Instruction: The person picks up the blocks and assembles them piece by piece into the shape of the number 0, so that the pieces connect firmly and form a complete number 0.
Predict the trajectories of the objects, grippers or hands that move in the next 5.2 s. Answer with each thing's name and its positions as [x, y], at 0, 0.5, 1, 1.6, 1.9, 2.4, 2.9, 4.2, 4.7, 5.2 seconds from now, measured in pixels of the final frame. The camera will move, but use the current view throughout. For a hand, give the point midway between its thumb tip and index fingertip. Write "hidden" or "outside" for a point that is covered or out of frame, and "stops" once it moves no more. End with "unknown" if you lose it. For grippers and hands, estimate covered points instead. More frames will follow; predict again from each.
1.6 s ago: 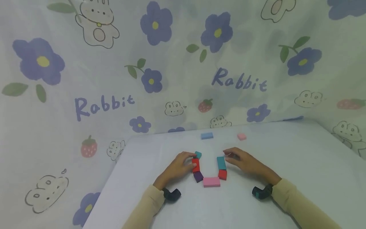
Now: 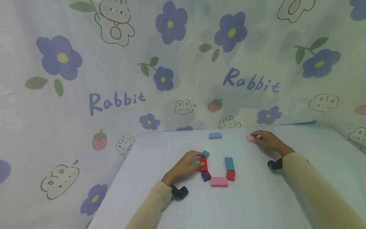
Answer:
small pink cube block: [250, 138] [251, 139] [249, 142] [240, 142] [234, 140] [230, 145] [227, 149] [226, 152] stops
right hand: [247, 139] [248, 140] [245, 142] [237, 143] [230, 141] [227, 146] [223, 150] stops

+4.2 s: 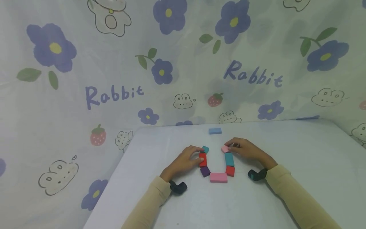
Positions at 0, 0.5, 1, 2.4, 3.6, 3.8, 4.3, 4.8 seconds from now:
right hand: [222, 149] [222, 149] [222, 149] [222, 147] [214, 135] [211, 133] stops

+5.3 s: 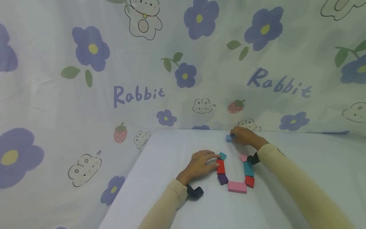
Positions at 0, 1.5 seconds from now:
light blue rectangular block: [231, 138] [231, 153]
right hand: [226, 138] [226, 154]

